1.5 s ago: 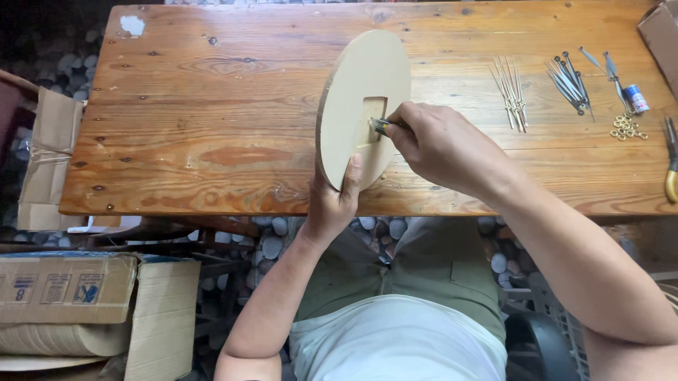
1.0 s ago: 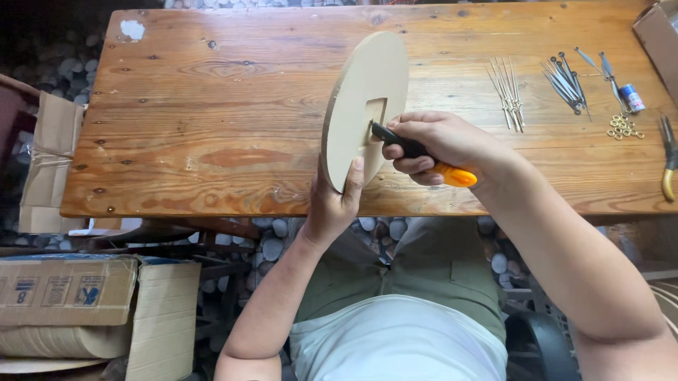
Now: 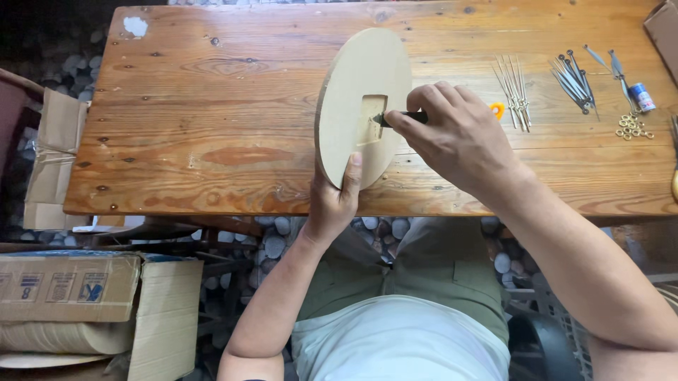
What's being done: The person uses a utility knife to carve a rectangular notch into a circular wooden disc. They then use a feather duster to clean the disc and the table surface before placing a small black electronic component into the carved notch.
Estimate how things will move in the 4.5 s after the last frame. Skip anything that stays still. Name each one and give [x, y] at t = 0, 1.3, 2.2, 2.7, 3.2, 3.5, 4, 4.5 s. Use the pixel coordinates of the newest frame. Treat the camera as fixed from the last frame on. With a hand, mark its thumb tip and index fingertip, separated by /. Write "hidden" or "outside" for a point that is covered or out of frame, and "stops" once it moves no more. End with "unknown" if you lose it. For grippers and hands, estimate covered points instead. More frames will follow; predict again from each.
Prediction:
round wooden disc with square notch: [363, 109] [359, 109] [357, 110] [357, 110] [368, 113] [372, 111] [364, 111] [348, 106]
black and orange utility knife: [422, 116] [401, 104] [399, 109] [407, 109] [391, 129] [424, 155] [410, 115] [406, 107]
left hand: [355, 162]/[326, 126] [343, 153]/[326, 124] [340, 153]/[326, 126] [343, 155]/[324, 125] [354, 163]/[328, 128] [360, 164]/[339, 128] [351, 160]/[323, 125] [337, 157]/[317, 133]
right hand: [408, 116]/[395, 119] [367, 119]/[398, 107] [403, 113]/[399, 113] [395, 114]/[390, 114] [398, 132]/[401, 135] [400, 129]/[392, 147] [383, 123]/[404, 126] [379, 121]/[404, 109]

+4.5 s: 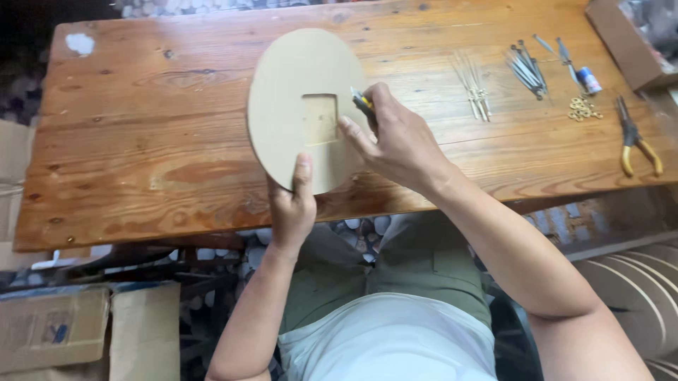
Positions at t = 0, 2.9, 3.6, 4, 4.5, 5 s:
round wooden disc with square notch: [309, 111] [286, 113] [209, 110] [192, 120] [186, 76] [148, 45]
black and purple feather duster: hidden hidden [469, 149] [376, 99] [337, 18] [270, 41]
left hand: [303, 164]/[281, 141] [268, 137]/[259, 129] [189, 143]/[194, 128] [172, 152]/[173, 138] [175, 93]/[158, 85] [137, 53]/[113, 45]

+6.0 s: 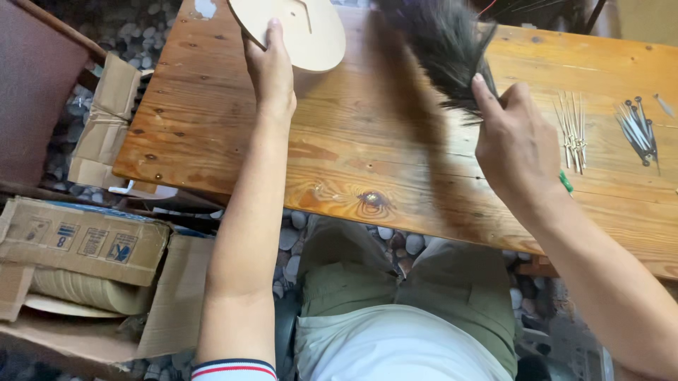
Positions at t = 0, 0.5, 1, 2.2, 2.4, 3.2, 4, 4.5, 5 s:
round wooden disc with square notch: [288, 19] [280, 26] [259, 27] [248, 15] [258, 16] [284, 19] [365, 103] [370, 111] [331, 64]
black and purple feather duster: [445, 42] [396, 69] [428, 68] [423, 57] [409, 56] [454, 67] [452, 89] [401, 111] [512, 58]
left hand: [271, 23]/[259, 9] [273, 30]/[260, 14] [244, 32]/[232, 24] [232, 33]/[219, 24] [240, 33]/[236, 24] [262, 31]/[259, 20] [325, 114]/[374, 114] [312, 103]/[361, 88] [299, 82]/[299, 73]
right hand: [493, 117]/[478, 77] [494, 139]/[474, 102] [523, 148]/[503, 112] [474, 120]/[452, 103] [448, 145]/[441, 106] [478, 169]/[470, 127] [520, 188]/[510, 158] [492, 178]/[470, 147] [547, 146]/[543, 110]

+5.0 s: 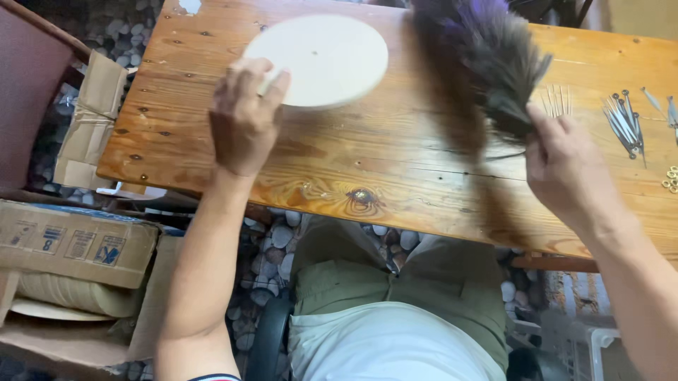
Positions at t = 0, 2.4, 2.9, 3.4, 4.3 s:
round wooden disc with square notch: [315, 60] [350, 55] [351, 56] [365, 50] [408, 62]
left hand: [283, 79]/[282, 70] [312, 40]/[313, 37] [309, 50]/[314, 33] [318, 43]/[326, 28] [377, 64]/[380, 46]

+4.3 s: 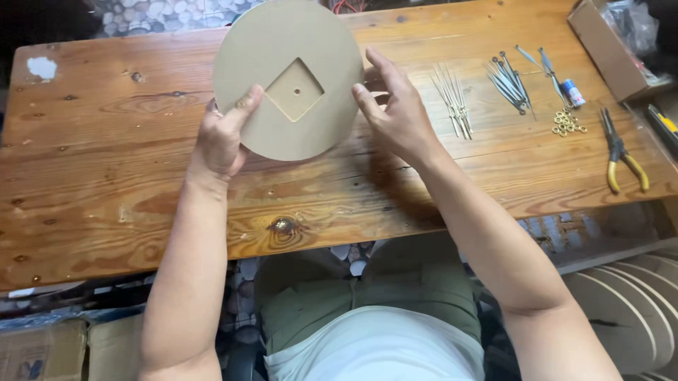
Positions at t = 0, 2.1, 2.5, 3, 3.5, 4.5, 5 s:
round wooden disc with square notch: [289, 81] [266, 79] [256, 72] [262, 75] [266, 78] [270, 81] [271, 81]
black and orange utility knife: [664, 127] [514, 107] [297, 99] [298, 109] [289, 107] [295, 128] [306, 133]
left hand: [256, 92]/[257, 71] [240, 92]/[248, 82] [240, 96]/[239, 90] [241, 103]/[242, 103] [247, 107]/[246, 113] [252, 110]/[252, 122] [253, 112]/[251, 122]
right hand: [357, 89]/[367, 51] [510, 111]/[500, 88] [313, 94]/[311, 86] [305, 110]/[301, 94] [303, 107]/[297, 92] [301, 112]/[297, 113] [304, 108]/[295, 119]

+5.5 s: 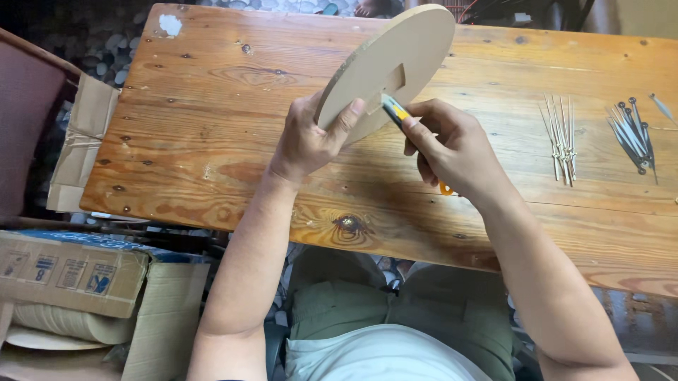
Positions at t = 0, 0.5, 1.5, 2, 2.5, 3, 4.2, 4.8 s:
round wooden disc with square notch: [385, 76] [374, 70] [376, 71] [377, 71] [370, 71] [373, 74] [394, 88] [396, 91]
black and orange utility knife: [413, 132] [420, 98] [416, 94] [404, 100] [414, 99] [405, 108] [467, 67] [474, 62]
left hand: [356, 103]/[354, 111] [350, 87]/[353, 75] [349, 90]/[354, 76] [351, 91]/[355, 76] [339, 83]/[345, 68] [342, 85]/[347, 72] [355, 95]/[366, 88] [358, 96]/[369, 90]
right hand: [407, 121]/[398, 115] [423, 105]/[414, 85] [416, 102]/[404, 85] [406, 109]/[398, 91] [416, 106]/[414, 87] [405, 113]/[400, 93] [395, 96]/[473, 52] [416, 86]/[487, 34]

